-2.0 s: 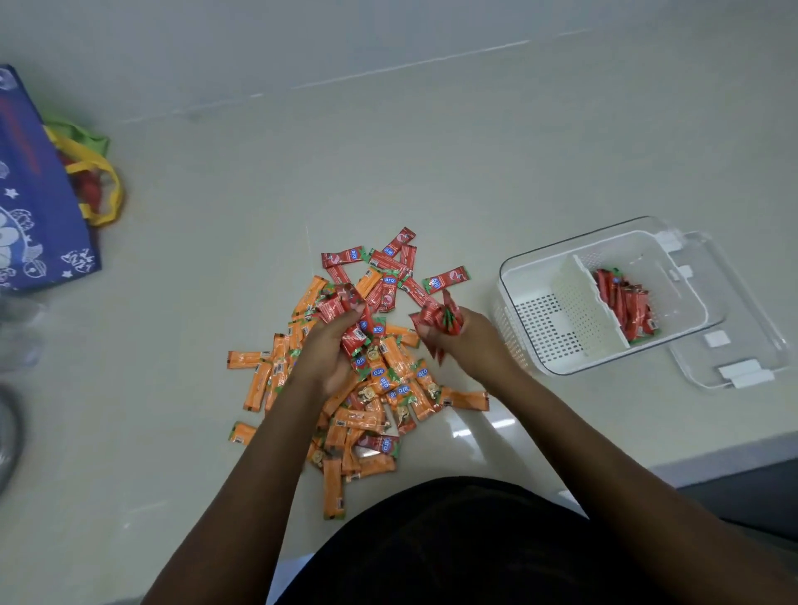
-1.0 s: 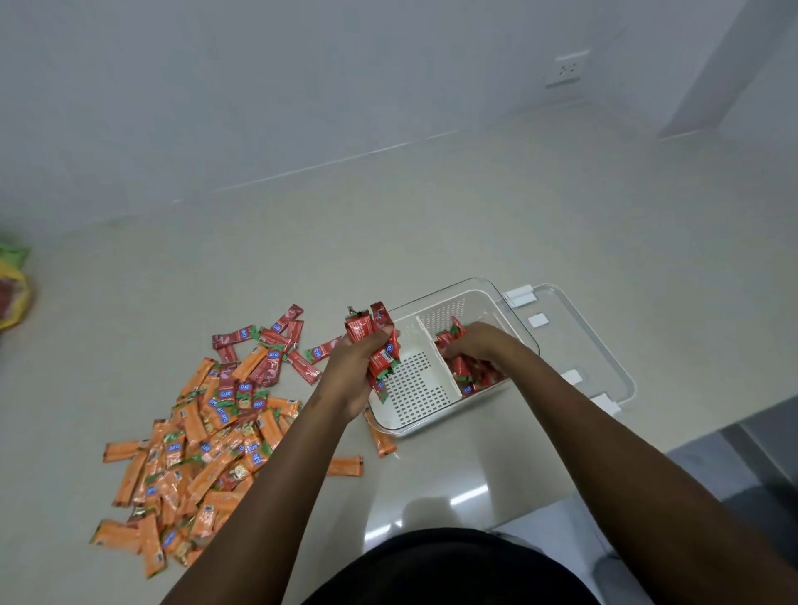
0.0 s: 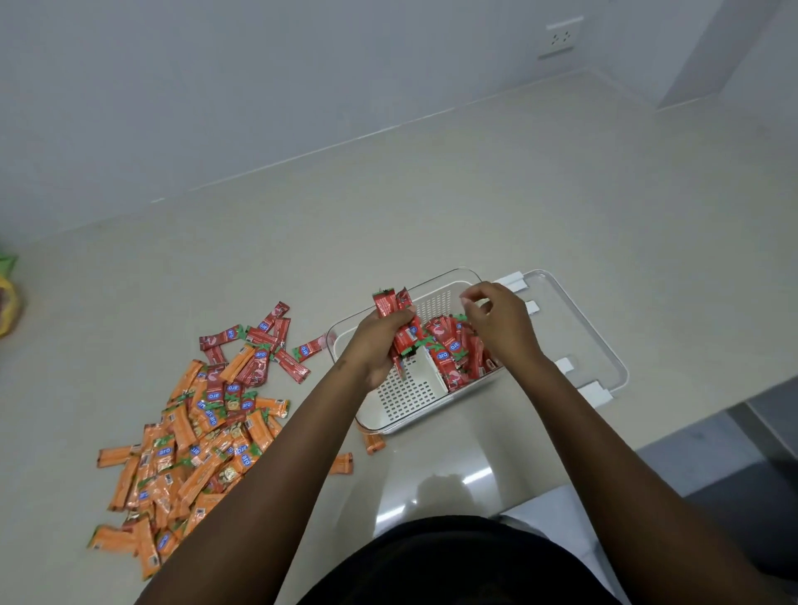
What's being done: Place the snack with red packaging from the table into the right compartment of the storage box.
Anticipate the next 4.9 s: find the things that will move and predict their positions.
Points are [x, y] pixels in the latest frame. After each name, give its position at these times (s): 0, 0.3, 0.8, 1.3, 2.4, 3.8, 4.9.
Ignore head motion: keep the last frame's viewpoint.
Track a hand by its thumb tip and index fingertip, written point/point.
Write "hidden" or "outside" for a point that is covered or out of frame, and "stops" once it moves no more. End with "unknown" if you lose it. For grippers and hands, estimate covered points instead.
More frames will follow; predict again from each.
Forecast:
bunch of red snack packets: [400, 322] [456, 313] [472, 329] [456, 343] stops
bunch of red snack packets: hidden hidden hidden hidden [268, 366] [261, 354] [251, 366]
bunch of red snack packets: hidden hidden hidden hidden [190, 385] [207, 339] [214, 363]
left hand: [416, 313]/[416, 315] [471, 314]/[469, 317] [486, 329]/[479, 333] [406, 315]/[412, 303] [193, 413]/[201, 404] [202, 335]/[209, 343] [211, 370]/[216, 358]
right hand: [466, 300]/[462, 297] [500, 287]/[496, 287] [511, 301]/[507, 299] [464, 306]/[460, 305] [274, 384]/[272, 377] [254, 360]/[265, 359] [255, 365]/[242, 358]

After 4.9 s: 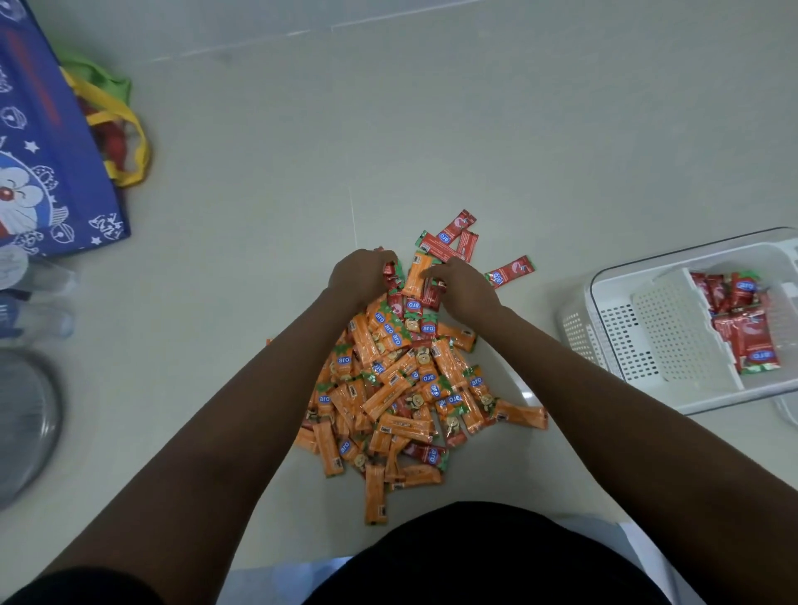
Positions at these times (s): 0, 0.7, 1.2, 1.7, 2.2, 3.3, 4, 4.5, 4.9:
bunch of red snack packets: [435, 286] [447, 309] [505, 350] [510, 278] [493, 275] [462, 250] [644, 292] [750, 320] [728, 314]
bunch of red snack packets: [390, 272] [365, 316] [392, 346] [440, 247] [440, 237] [388, 264] [486, 333] [628, 351] [666, 357]
left hand: [388, 280]/[392, 266] [375, 298]/[384, 301] [412, 326]/[408, 338] [435, 257]/[445, 249] [432, 242]/[429, 243] [403, 262]/[399, 263] [510, 309]/[518, 302] [685, 316]/[688, 327] [728, 332]/[723, 333]
right hand: [443, 286]/[424, 274] [445, 316]/[456, 304] [487, 334]/[489, 340] [496, 283]/[501, 283] [502, 284]/[501, 268] [456, 261]/[471, 264] [636, 284]/[627, 282] [748, 318]/[751, 296] [702, 321]/[712, 298]

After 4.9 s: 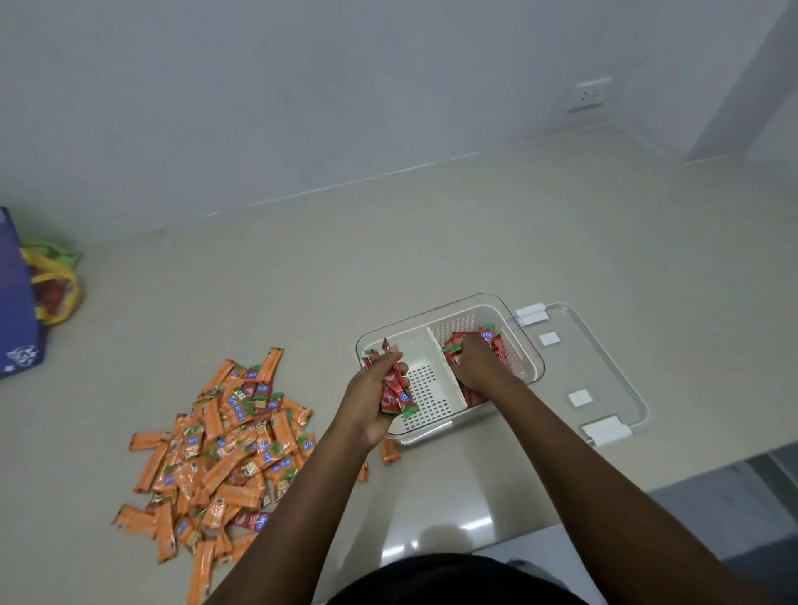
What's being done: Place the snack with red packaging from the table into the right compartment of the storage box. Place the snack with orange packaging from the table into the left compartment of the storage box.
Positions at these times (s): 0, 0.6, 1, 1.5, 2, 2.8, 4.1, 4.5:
bunch of red snack packets: [466, 355] [487, 369] hidden hidden hidden hidden hidden hidden
bunch of red snack packets: [393, 384] [461, 328] [484, 344] [486, 353] stops
bunch of orange snack packets: hidden hidden hidden hidden hidden [260, 449] [341, 443] [352, 437]
bunch of orange snack packets: hidden hidden hidden hidden hidden [207, 456] [204, 529] [257, 491]
left hand: [400, 354]/[405, 356] [475, 330]/[466, 327] [490, 338]/[482, 337] [391, 339]/[397, 335] [205, 447]/[209, 435] [205, 465]/[215, 455] [216, 534]/[217, 527] [272, 481]/[275, 487]
right hand: [445, 362]/[460, 347] [520, 339]/[525, 321] [525, 351]/[528, 328] [442, 354]/[441, 338] [262, 433]/[257, 420] [255, 457]/[259, 467] [339, 447]/[346, 449] [355, 443]/[352, 441]

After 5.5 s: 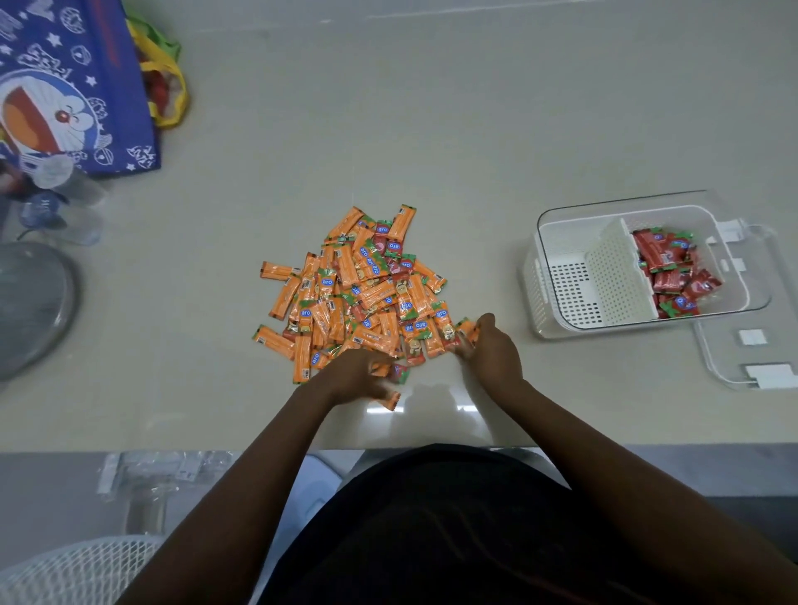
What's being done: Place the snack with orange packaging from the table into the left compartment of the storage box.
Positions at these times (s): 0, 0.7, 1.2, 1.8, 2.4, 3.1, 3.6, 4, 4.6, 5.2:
bunch of orange snack packets: [468, 332] [457, 333] [418, 332] [378, 321] [355, 328] [345, 333] [366, 307] [336, 309] [370, 307] [345, 251]
bunch of orange snack packets: [382, 369] [357, 332] [315, 350] [320, 350] [260, 355] [294, 349] [288, 346] [245, 344] [261, 327] [250, 301]
left hand: [393, 395]/[395, 374] [375, 326]/[368, 318] [328, 337]/[325, 341] [338, 354]/[335, 354] [271, 347]/[277, 335] [316, 355]/[297, 336] [297, 345]/[293, 346] [255, 334]/[256, 334] [278, 327]/[264, 332] [271, 284]/[273, 287]
right hand: [450, 345]/[477, 336] [449, 318]/[450, 327] [411, 310]/[395, 314] [375, 327]/[380, 317] [346, 327]/[352, 323] [351, 349]/[339, 332] [341, 300]/[356, 296] [319, 318]/[345, 309] [343, 305]/[356, 301] [326, 258]/[353, 250]

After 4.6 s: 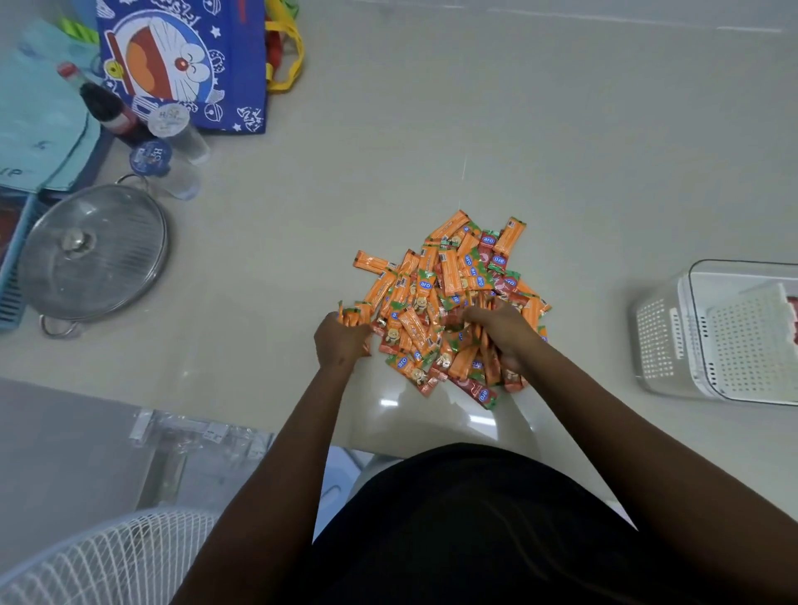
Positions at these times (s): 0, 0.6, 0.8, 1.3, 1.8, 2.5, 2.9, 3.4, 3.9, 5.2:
bunch of orange snack packets: [480, 323] [456, 258] [450, 259] [480, 262] [492, 264] [475, 277] [502, 277] [703, 292] [725, 338] [712, 365]
bunch of orange snack packets: [354, 319] [353, 292] [355, 266] [357, 261] [379, 281] [359, 291] [383, 296] [540, 272] [653, 294] [737, 303]
left hand: [372, 322]/[356, 325] [377, 278]/[378, 281] [369, 273]/[360, 266] [366, 269]/[360, 272] [385, 297]/[375, 293] [376, 291]/[375, 288] [405, 289]/[409, 294] [576, 276]/[541, 266] [688, 299]/[691, 299] [758, 319]/[744, 294]
right hand: [455, 317]/[463, 313] [437, 262]/[462, 258] [439, 273]/[461, 263] [470, 274]/[483, 246] [477, 276]/[492, 254] [476, 292]/[480, 262] [487, 288]/[491, 281] [676, 284]/[681, 275] [715, 344]/[724, 354] outside

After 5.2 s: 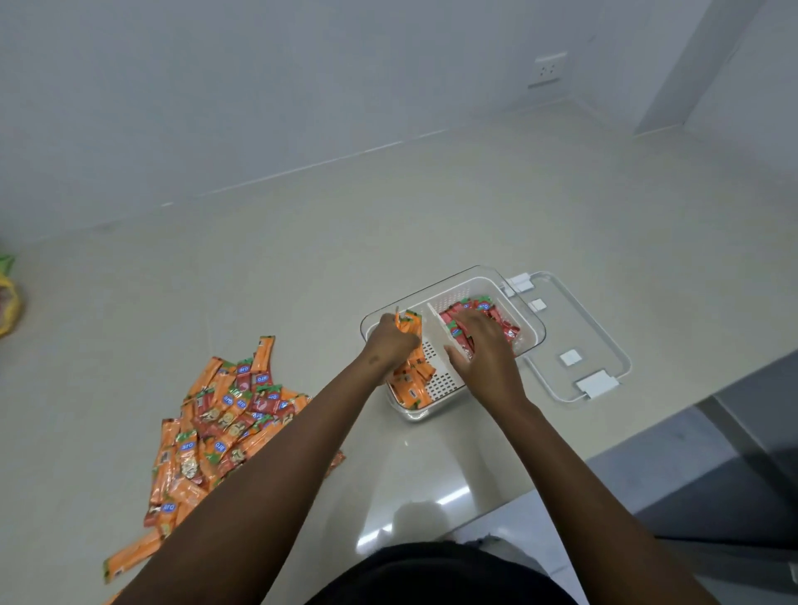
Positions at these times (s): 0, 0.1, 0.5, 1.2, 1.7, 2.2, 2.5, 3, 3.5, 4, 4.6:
bunch of orange snack packets: [408, 331] [415, 335] [422, 351] [394, 370] stops
small bunch of orange snack packets: outside outside outside outside outside outside outside [99, 591] [175, 554] [180, 552] [153, 485]
small bunch of orange snack packets: [132, 555] [132, 555] [132, 555] [132, 555] [132, 555] [132, 555] [110, 565] [135, 501] [189, 493] [239, 441] [276, 431]
left hand: [414, 338]/[404, 324] [420, 344]/[407, 330] [422, 351]/[401, 333] [302, 389]/[307, 379] [166, 520]/[177, 506] outside/[114, 585] outside/[89, 602] [117, 587]/[114, 591] [199, 556]/[201, 528] [201, 562]/[199, 544] [182, 473]/[192, 451]
right hand: [449, 348]/[456, 317] [455, 348]/[465, 314] [457, 351]/[468, 314] [363, 368]/[363, 341] [245, 482]/[235, 454] [178, 549]/[163, 540] [137, 564]/[119, 554] [125, 496]/[130, 493] [187, 507]/[198, 482] [225, 443]/[220, 438] [274, 436]/[261, 431]

